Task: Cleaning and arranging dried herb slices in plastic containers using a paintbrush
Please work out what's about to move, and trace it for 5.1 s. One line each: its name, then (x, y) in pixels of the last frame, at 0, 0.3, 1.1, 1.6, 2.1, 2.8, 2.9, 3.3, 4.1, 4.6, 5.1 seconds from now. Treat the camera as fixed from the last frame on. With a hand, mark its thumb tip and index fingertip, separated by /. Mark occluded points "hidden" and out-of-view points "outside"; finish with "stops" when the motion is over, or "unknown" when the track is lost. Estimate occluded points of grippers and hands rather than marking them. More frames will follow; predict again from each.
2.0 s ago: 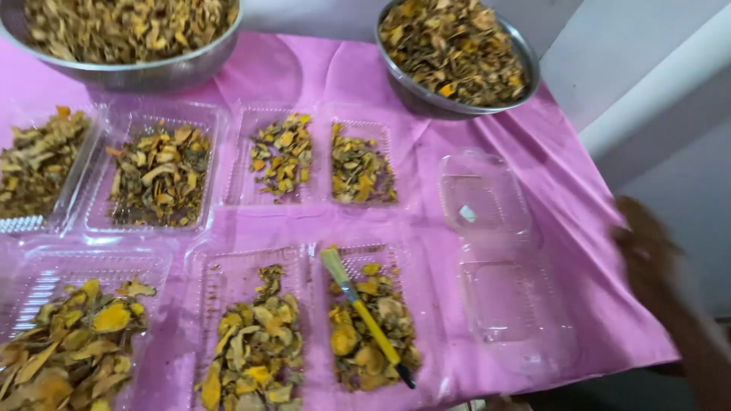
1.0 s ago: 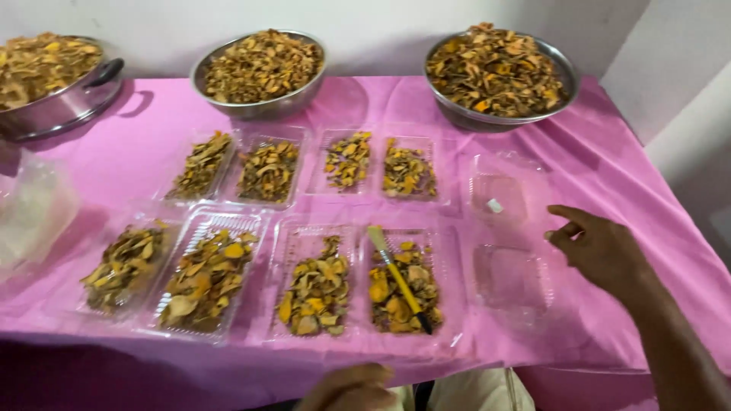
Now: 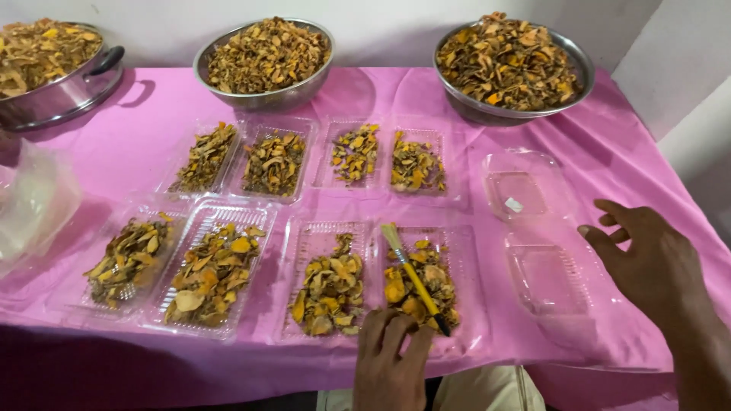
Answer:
yellow-handled paintbrush: (416, 280) (416, 280) (427, 259) (451, 266) (477, 270) (509, 311) (502, 312) (512, 334) (673, 341) (553, 353) (511, 352)
tan dried herb slice: hidden hidden hidden hidden hidden hidden hidden (414, 277) (539, 255) (560, 267) (560, 267)
left hand: (434, 340)/(428, 332) (434, 342)/(430, 329) (383, 338)/(384, 336) (234, 373)/(239, 378) (315, 344)/(310, 360) (394, 296)/(414, 275) (401, 283)/(417, 268) (418, 281)/(425, 266) (549, 250)/(553, 256) (414, 310)/(436, 296) (426, 289)/(438, 275)
right hand: (581, 234)/(591, 201) (459, 277)/(454, 257) (435, 292)/(419, 258) (461, 289)/(459, 276) (479, 282)/(481, 266) (501, 329)/(501, 308) (497, 328)/(501, 298) (510, 343)/(499, 326) (701, 353)/(684, 329) (563, 355)/(549, 337) (515, 360)/(504, 340)

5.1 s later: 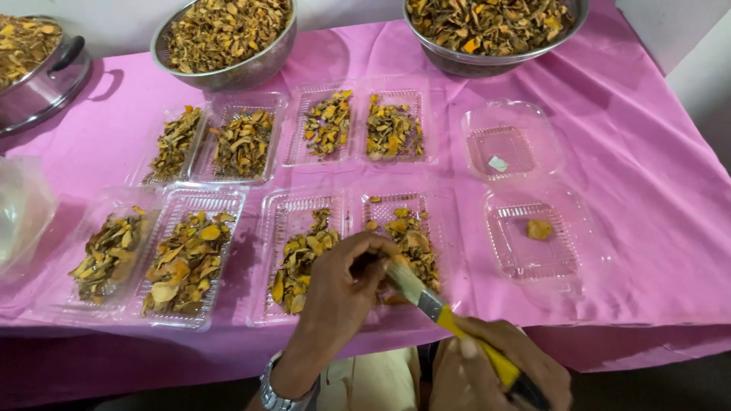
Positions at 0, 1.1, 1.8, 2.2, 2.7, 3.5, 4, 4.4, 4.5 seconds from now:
yellow-handled paintbrush: (464, 331) hidden (514, 297) (450, 309) (462, 307) (581, 314) (474, 321) (513, 300) (631, 301)
round orange dried herb slice: (397, 260) hidden (567, 251) stops
pale dried herb slice: hidden hidden hidden hidden hidden hidden (390, 243) (420, 245) (464, 238)
left hand: (388, 268)/(398, 254) (413, 264)/(412, 251) (395, 262)/(405, 249) (385, 248)/(388, 247) (390, 249)/(394, 239) (383, 255)/(401, 233) (388, 242)/(389, 238) (408, 250)/(418, 236) (464, 234)/(465, 230)

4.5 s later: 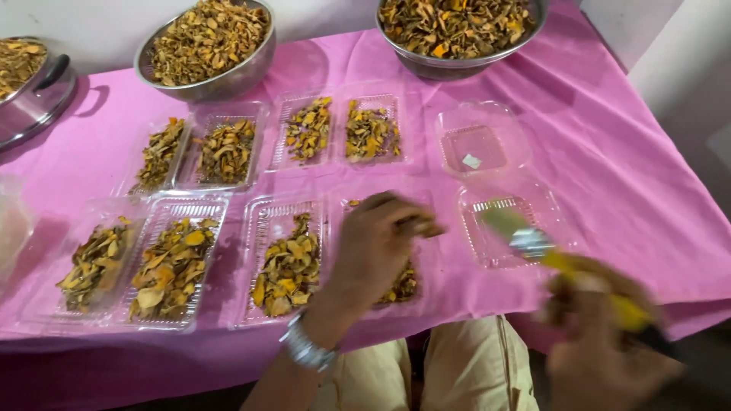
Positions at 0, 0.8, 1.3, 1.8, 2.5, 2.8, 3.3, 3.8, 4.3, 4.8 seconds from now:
yellow-handled paintbrush: (583, 280) (528, 302) (453, 314) (617, 293) (521, 312) (427, 310) (536, 289) (575, 296) (438, 307) (625, 308)
pale dried herb slice: (428, 228) (513, 242) (513, 242) (513, 242) (513, 242) (513, 242) hidden hidden hidden hidden
left hand: (430, 226)/(432, 222) (321, 287)/(353, 270) (358, 254)/(363, 253) (464, 226)/(468, 226) (317, 266)/(345, 259) (352, 259)/(361, 257) (412, 235)/(416, 242) (357, 291)/(378, 274) (362, 263)/(362, 266) (479, 230)/(473, 238)
right hand: (583, 273)/(576, 265) (538, 296)/(529, 278) (449, 317)/(441, 303) (628, 301)/(610, 278) (526, 308)/(515, 290) (436, 323)/(426, 302) (540, 305)/(576, 306) (590, 299)/(576, 281) (443, 318)/(435, 297) (644, 309)/(631, 289)

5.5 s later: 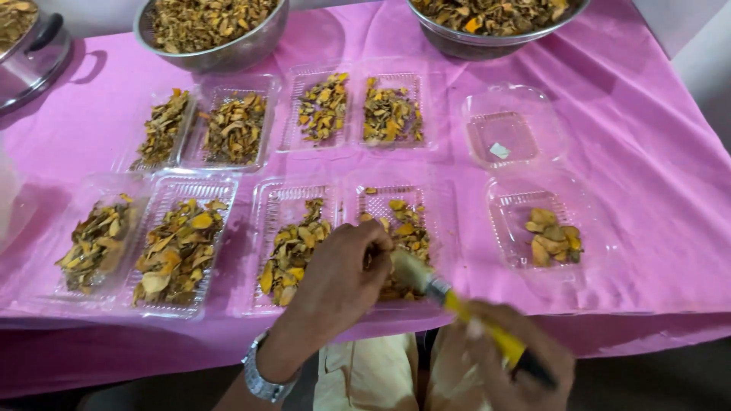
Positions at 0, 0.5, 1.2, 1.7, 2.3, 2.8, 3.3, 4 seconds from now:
yellow-handled paintbrush: (471, 315) (671, 314) (575, 316) (499, 315) (634, 316) (620, 300) (594, 295) (488, 321)
left hand: (388, 265)/(392, 265) (527, 226)/(521, 233) (360, 256)/(381, 241) (388, 262)/(388, 255) (517, 227)/(517, 230) (395, 292)/(416, 286) (387, 284)/(401, 280) (396, 247)/(386, 254)
right hand: (483, 331)/(476, 306) (694, 315)/(677, 295) (590, 311)/(576, 298) (505, 320)/(499, 299) (647, 325)/(636, 298) (645, 309)/(630, 287) (613, 294)/(605, 280) (491, 317)/(478, 307)

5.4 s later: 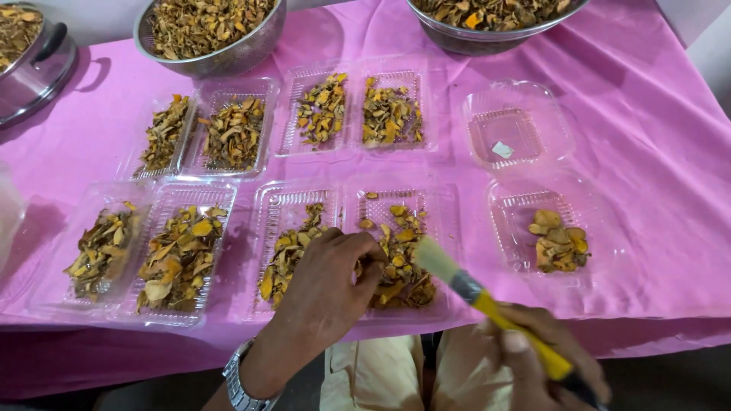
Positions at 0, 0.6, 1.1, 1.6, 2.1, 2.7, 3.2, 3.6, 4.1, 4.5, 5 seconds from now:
yellow-handled paintbrush: (505, 323) (518, 319) (472, 325) (658, 326) (653, 332) (590, 332) (475, 332) (653, 330) (661, 333) (633, 345) (514, 326)
left hand: (373, 269)/(377, 270) (386, 277)/(386, 281) (392, 264)/(391, 262) (513, 248)/(521, 251) (397, 282)/(397, 284) (371, 287)/(385, 281) (393, 269)/(391, 272) (508, 234)/(504, 244) (420, 279)/(425, 277) (401, 278)/(405, 284) (396, 261)/(409, 252)
right hand: (519, 324)/(497, 314) (523, 320)/(512, 298) (481, 336)/(465, 313) (669, 331)/(650, 310) (690, 348)/(668, 320) (608, 336)/(591, 310) (490, 344)/(480, 316) (661, 337)/(651, 305) (690, 345)/(665, 315) (652, 350)/(635, 323) (518, 326)/(508, 300)

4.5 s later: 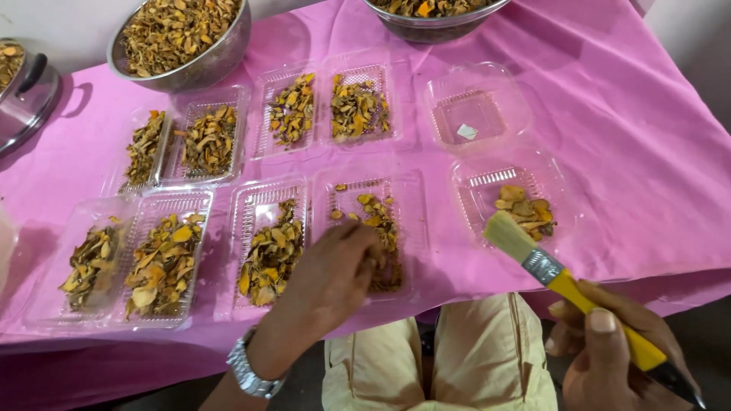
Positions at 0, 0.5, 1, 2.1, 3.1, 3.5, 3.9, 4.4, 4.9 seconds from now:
yellow-handled paintbrush: (587, 306) (468, 297) (527, 277) (532, 295) (631, 290) (549, 296) (466, 287) (476, 294) (669, 294)
left hand: (371, 265)/(376, 271) (360, 248)/(374, 239) (415, 223)/(418, 216) (356, 240)/(366, 227) (363, 221)/(375, 214) (368, 243)/(375, 226) (375, 254)/(370, 234) (385, 241)/(390, 229) (491, 196)/(510, 199)
right hand: (601, 308)/(590, 285) (470, 297)/(464, 274) (544, 289)/(526, 270) (543, 299)/(524, 280) (662, 298)/(642, 273) (564, 295)/(548, 277) (468, 301)/(456, 280) (496, 294)/(480, 282) (695, 293)/(674, 273)

